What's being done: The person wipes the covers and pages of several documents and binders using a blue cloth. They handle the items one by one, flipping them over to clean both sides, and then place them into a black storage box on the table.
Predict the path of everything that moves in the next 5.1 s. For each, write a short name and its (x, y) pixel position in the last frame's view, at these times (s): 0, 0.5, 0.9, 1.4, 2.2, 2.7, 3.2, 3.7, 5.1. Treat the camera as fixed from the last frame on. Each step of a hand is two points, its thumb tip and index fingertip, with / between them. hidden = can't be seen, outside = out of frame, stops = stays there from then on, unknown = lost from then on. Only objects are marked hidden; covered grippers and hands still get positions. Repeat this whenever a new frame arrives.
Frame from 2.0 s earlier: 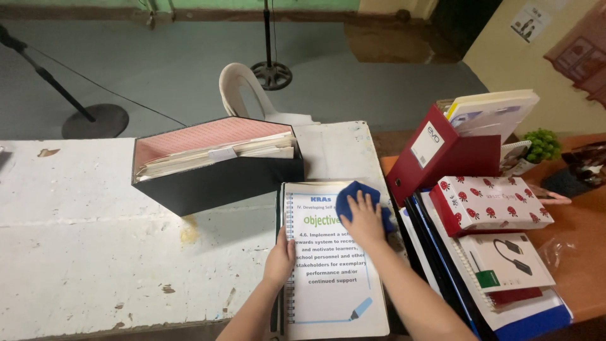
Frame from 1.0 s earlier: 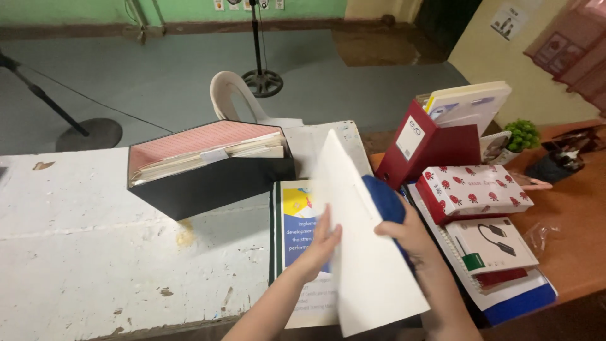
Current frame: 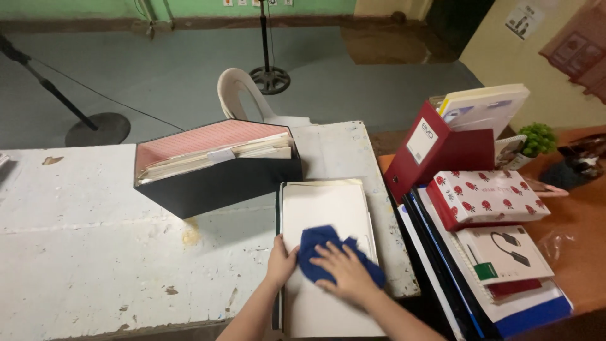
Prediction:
blue cloth: (335, 256) (319, 231) (350, 212) (335, 209) (348, 235) (360, 258) (347, 269) (336, 236) (356, 213)
right hand: (316, 283)/(310, 259) (303, 245)/(301, 219) (321, 210)/(339, 187) (316, 207)/(321, 189) (327, 236)/(332, 215) (340, 264)/(344, 238) (330, 285)/(325, 261) (318, 240)/(319, 217) (336, 206)/(345, 188)

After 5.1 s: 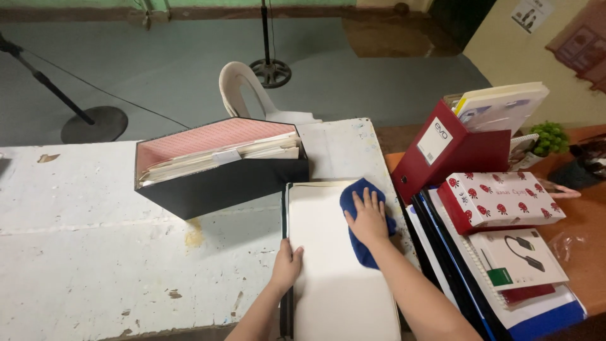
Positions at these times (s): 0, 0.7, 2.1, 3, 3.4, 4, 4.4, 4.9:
blue cloth: (366, 218) (358, 241) (432, 226) (367, 254) (371, 219) (367, 216) (334, 287) (364, 264)
folder with KRAs Objective 4.6 cover: (341, 261) (338, 261) (407, 238) (344, 260) (347, 261) (345, 264) (343, 260) (352, 242)
left hand: (299, 247)/(294, 243) (299, 247)/(294, 241) (373, 245)/(360, 227) (304, 242)/(306, 244) (305, 247)/(305, 249) (305, 250)/(306, 247) (301, 249)/(301, 247) (282, 245)/(289, 242)
right hand: (345, 211)/(354, 191) (336, 242)/(340, 217) (415, 227)/(423, 192) (338, 270)/(344, 243) (343, 227)/(347, 205) (344, 216)/(354, 198) (305, 310)/(303, 280) (342, 263)/(343, 239)

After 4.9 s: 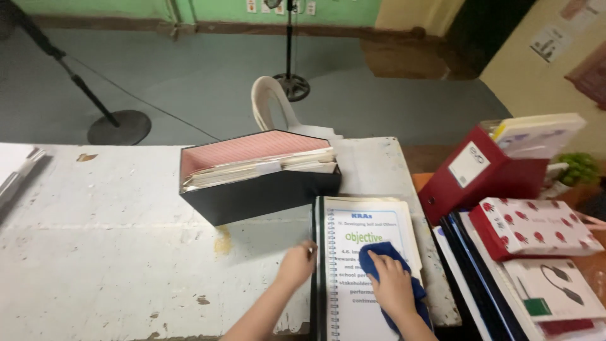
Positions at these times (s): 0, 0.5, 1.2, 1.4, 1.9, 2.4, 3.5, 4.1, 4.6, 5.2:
blue cloth: (390, 277) (308, 206) (277, 201) (276, 200) (277, 201) (281, 205) (283, 199) (275, 199) stops
bunch of cream folders and papers: (261, 168) (265, 165) (267, 152) (266, 152) (264, 143) stops
left hand: (311, 253)/(317, 251) (253, 186)/(255, 169) (257, 177)/(260, 154) (256, 175)/(258, 151) (246, 154)/(249, 148) (250, 181)/(253, 157) (248, 173)/(248, 151) (247, 165)/(247, 157) (247, 160)/(249, 158) (252, 173)/(249, 167)
right hand: (368, 274)/(370, 251) (299, 217)/(298, 193) (265, 200)/(262, 179) (264, 199)/(261, 179) (265, 200)/(263, 182) (271, 204)/(267, 186) (273, 186)/(272, 175) (265, 190)/(264, 180) (265, 194)/(266, 186) (264, 195)/(266, 186)

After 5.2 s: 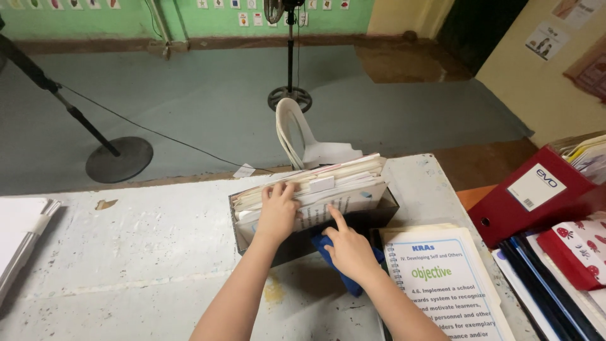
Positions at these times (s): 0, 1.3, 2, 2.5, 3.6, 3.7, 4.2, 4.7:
blue cloth: (343, 258) (336, 264) (333, 259) (393, 282) outside outside outside (489, 316)
folder with KRAs Objective 3.4.2 cover: (318, 209) (322, 210) (325, 197) (379, 139) outside outside (440, 340) (450, 337)
bunch of cream folders and papers: (311, 180) (310, 182) (320, 214) stops
left hand: (301, 218)/(297, 210) (299, 227)/(306, 208) (295, 196)/(295, 195) (308, 175)/(294, 162) (429, 282)/(432, 284) (434, 285)/(445, 279) (389, 333)/(386, 335) (401, 288)/(378, 274)
right hand: (328, 249)/(326, 237) (326, 252)/(323, 242) (325, 250)/(319, 237) (391, 244)/(411, 199) (488, 336)/(479, 285) (471, 331)/(459, 284) (462, 315)/(459, 279) (484, 290)/(490, 274)

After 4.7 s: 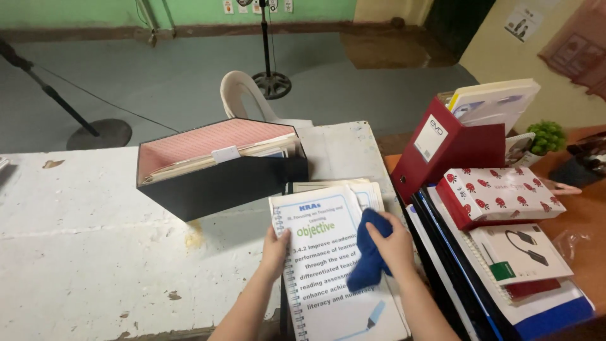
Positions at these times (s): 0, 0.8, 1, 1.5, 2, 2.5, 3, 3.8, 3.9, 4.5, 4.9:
blue cloth: (370, 250) (314, 217) (341, 207) (342, 209) (324, 283) (319, 289) (367, 238) (334, 243) (366, 231) (379, 254) (334, 263)
folder with KRAs Objective 3.4.2 cover: (334, 268) (336, 268) (335, 269) (337, 268) (335, 268) (336, 271) (334, 271) (320, 239) (341, 241) (336, 268) (334, 265)
left hand: (295, 227)/(282, 218) (293, 230)/(285, 219) (291, 227)/(287, 220) (285, 226)/(285, 219) (285, 226)/(287, 217) (285, 227)/(288, 222) (300, 231)/(296, 235) (310, 233)/(316, 215) (317, 236)/(315, 211) (310, 252)/(303, 241) (299, 244)/(299, 239)
right hand: (365, 227)/(377, 215) (295, 237)/(293, 215) (323, 211)/(324, 195) (324, 223)/(323, 203) (315, 318)/(301, 291) (307, 328)/(294, 298) (345, 248)/(350, 226) (320, 259)/(335, 222) (350, 251)/(372, 205) (378, 264)/(385, 238) (315, 282)/(322, 264)

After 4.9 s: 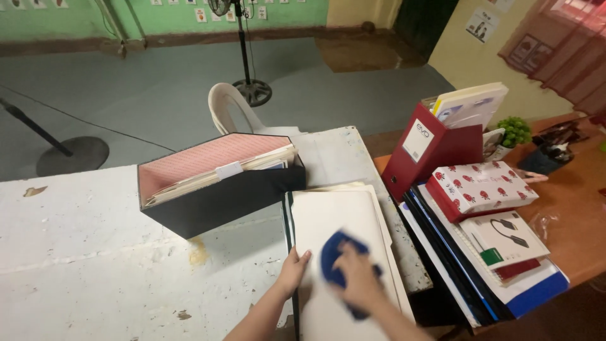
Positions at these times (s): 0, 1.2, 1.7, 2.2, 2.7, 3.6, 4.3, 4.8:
blue cloth: (346, 265) (358, 214) (340, 286) (331, 279) (342, 270) (418, 253) (373, 228) (358, 214)
folder with KRAs Objective 3.4.2 cover: (345, 267) (342, 267) (342, 268) (344, 267) (349, 255) (356, 265) (349, 265) (350, 262)
left hand: (309, 250)/(307, 245) (305, 254)/(300, 248) (301, 251)/(299, 246) (304, 247)/(307, 249) (328, 231)/(332, 224) (322, 262)/(318, 250) (310, 264)/(309, 253) (312, 268)/(311, 257)
right hand: (330, 285)/(334, 268) (338, 210)/(347, 194) (326, 316)/(318, 283) (308, 294)/(312, 259) (333, 274)/(342, 228) (415, 250)/(422, 220) (348, 235)/(358, 212) (338, 226)/(340, 205)

